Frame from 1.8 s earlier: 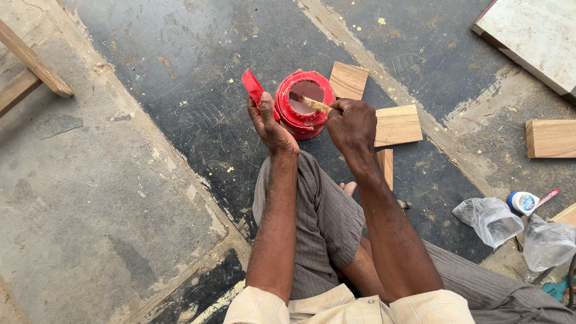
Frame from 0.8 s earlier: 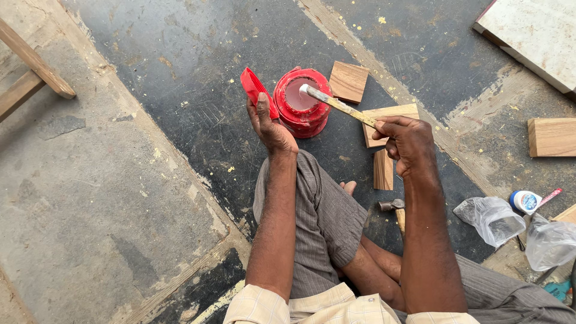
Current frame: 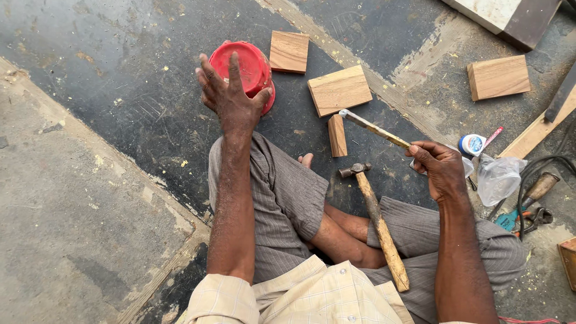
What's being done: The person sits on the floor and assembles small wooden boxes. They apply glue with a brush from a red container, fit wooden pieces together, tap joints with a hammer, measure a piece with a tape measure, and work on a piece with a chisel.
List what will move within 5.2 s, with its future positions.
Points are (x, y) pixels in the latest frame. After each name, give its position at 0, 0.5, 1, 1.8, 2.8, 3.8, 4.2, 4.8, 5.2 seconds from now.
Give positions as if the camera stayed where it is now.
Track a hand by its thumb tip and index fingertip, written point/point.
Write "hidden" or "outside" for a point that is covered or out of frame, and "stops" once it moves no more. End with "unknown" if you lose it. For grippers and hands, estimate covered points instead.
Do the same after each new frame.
flat wooden glue stick: (383, 133) (379, 138) (387, 157) (384, 115) (387, 136) (388, 140) (404, 144) (344, 117) (368, 75)
left hand: (272, 95)/(234, 53) (313, 139)/(312, 98) (320, 133)/(325, 101) (317, 135)/(320, 101) (338, 124)/(347, 114) (338, 120)/(346, 113) (310, 111)/(318, 97) (336, 102)/(349, 115) (287, 81)/(234, 34)
right hand: (414, 149)/(412, 144) (408, 153)/(409, 146) (417, 174)/(419, 163) (410, 131)/(412, 123) (416, 145)/(414, 148) (414, 153)/(412, 144) (440, 157)/(434, 156) (353, 158)/(372, 113) (370, 76)/(376, 68)

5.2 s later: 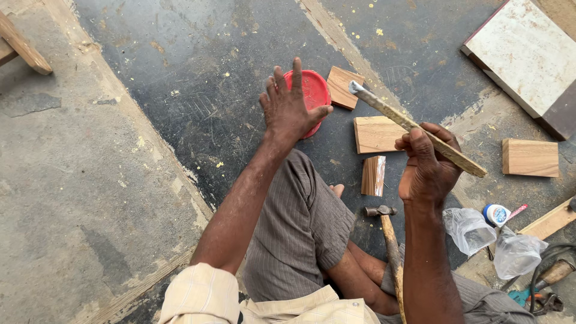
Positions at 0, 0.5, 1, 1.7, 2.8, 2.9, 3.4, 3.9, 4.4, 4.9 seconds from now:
red plastic lid: (305, 93) (272, 65) (263, 74) (265, 74) (263, 73) (265, 73) (266, 74) (265, 75) (267, 78) (292, 80)
flat wooden glue stick: (417, 130) (342, 88) (336, 97) (312, 109) (343, 110) (319, 100) (345, 106) (318, 102) (360, 118) (395, 152)
left hand: (332, 113)/(296, 61) (270, 69)/(259, 53) (253, 86)/(256, 61) (256, 84)/(250, 58) (253, 82)/(256, 58) (254, 82)/(256, 57) (255, 83)/(259, 58) (254, 84)/(258, 59) (260, 87)/(265, 61) (304, 91)/(276, 53)
right hand: (419, 131)/(426, 125) (335, 89)/(334, 90) (326, 95)/(323, 94) (306, 103)/(310, 97) (343, 111)/(343, 105) (311, 99)/(317, 90) (351, 105)/(352, 105) (311, 97)/(312, 93) (369, 116)/(367, 117) (412, 157)/(411, 153)

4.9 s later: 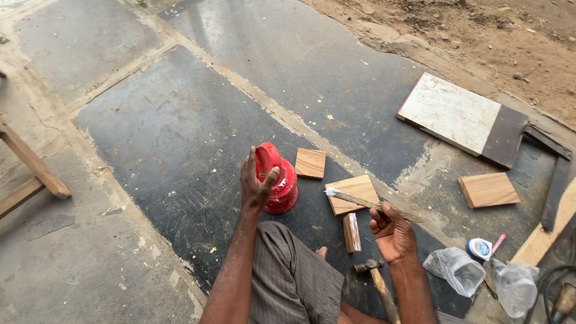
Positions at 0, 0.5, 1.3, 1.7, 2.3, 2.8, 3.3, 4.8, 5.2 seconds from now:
red plastic lid: (267, 163) (256, 170) (252, 174) stops
flat wooden glue stick: (373, 205) (410, 250) (400, 232) (399, 251) (395, 240) (374, 249) (383, 238) (393, 247) (385, 209)
left hand: (279, 170)/(251, 145) (280, 180)/(253, 149) (334, 220)/(338, 193) (332, 222)/(337, 198) (328, 222)/(334, 200) (290, 206)/(295, 190) (297, 223)/(303, 223) (363, 259)/(331, 245) (356, 256)/(338, 246)
right hand: (388, 207)/(387, 203) (415, 253)/(413, 245) (410, 231)/(408, 228) (406, 249)/(402, 243) (401, 237)/(398, 233) (397, 259)/(391, 253) (404, 261)/(396, 255) (393, 255)/(391, 239) (385, 218)/(386, 206)

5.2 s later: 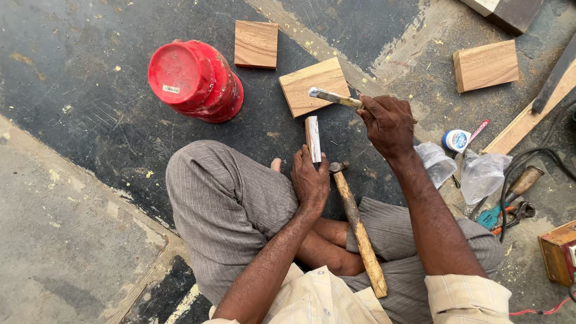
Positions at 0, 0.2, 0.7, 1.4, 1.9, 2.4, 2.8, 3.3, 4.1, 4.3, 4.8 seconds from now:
red plastic lid: (176, 73) (176, 73) (176, 73) (176, 73) (176, 73) (209, 70) (189, 56) (197, 68) (177, 77) stops
flat wooden glue stick: (357, 103) (356, 115) (354, 110) (360, 116) (355, 83) (311, 71) (281, 79) (244, 76) stops
wide rectangular wooden block: (314, 86) (314, 86) (314, 86) (314, 86) (314, 86) (314, 86) (314, 86) (314, 86) (311, 73) (316, 82) (332, 112)
left hand: (324, 156)/(305, 146) (326, 155)/(306, 145) (326, 155)/(307, 146) (328, 154)/(308, 146) (329, 154)/(309, 145) (249, 91)/(198, 61) (205, 62)/(181, 39) (241, 86)/(197, 43) (298, 81)/(284, 75) (293, 78)/(292, 83) (292, 100)/(295, 104)
right hand: (356, 116)/(358, 101) (357, 121)/(360, 107) (356, 122)/(359, 107) (368, 126)/(369, 113) (368, 93)/(371, 86) (330, 94)/(329, 72) (310, 87)/(312, 76) (337, 40)/(326, 17) (328, 70)/(335, 72) (354, 55)/(356, 60) (367, 95)/(365, 99)

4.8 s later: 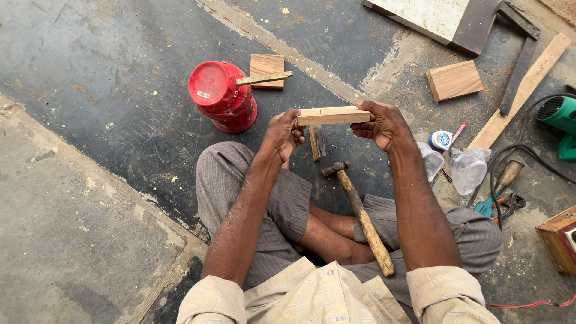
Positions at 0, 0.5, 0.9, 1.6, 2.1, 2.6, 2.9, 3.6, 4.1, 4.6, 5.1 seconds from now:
wide rectangular wooden block: (332, 115) (328, 125) (328, 131) (330, 133) (326, 135) stops
left hand: (297, 112)/(299, 116) (302, 121)/(305, 132) (307, 124)/(301, 125) (319, 126)/(313, 113) (312, 129)/(309, 118) (311, 128)/(309, 117) (314, 124)/(310, 115) (319, 119)/(312, 118) (323, 120)/(310, 117) (328, 118)/(317, 116) (323, 117)/(312, 118)
right hand: (361, 102)/(359, 108) (354, 117)/(354, 104) (353, 124)/(355, 110) (357, 126)/(359, 115) (314, 158)/(313, 161) (314, 156)/(313, 156) (312, 156)/(311, 158) (311, 156)/(310, 157) (299, 162)/(312, 164) (309, 151)/(311, 155) (310, 151)/(311, 154)

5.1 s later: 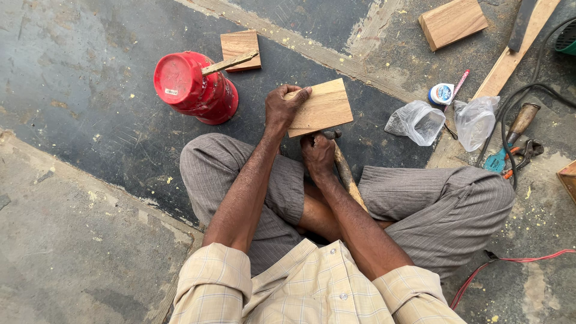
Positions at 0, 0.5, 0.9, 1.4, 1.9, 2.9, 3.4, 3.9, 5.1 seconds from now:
wide rectangular wooden block: (318, 108) (317, 109) (321, 109) (319, 109) (321, 109) (321, 100) (342, 120) (336, 136) (337, 141)
small narrow wooden block: hidden hidden hidden hidden hidden (306, 128) (319, 130) (321, 150) (322, 149)
left hand: (312, 90)/(302, 93) (311, 89)/(304, 94) (314, 88)/(306, 95) (314, 90)/(306, 96) (314, 90)/(305, 93) (303, 141)/(298, 106) (331, 149)/(326, 116) (336, 166)/(332, 139) (338, 165)/(327, 137)
right hand: (303, 129)/(306, 131) (303, 129)/(304, 130) (304, 132)/(303, 126) (307, 132)/(304, 131) (313, 125)/(308, 131) (317, 132)/(303, 97) (340, 127)/(329, 104) (336, 153)/(328, 123) (336, 148)/(328, 126)

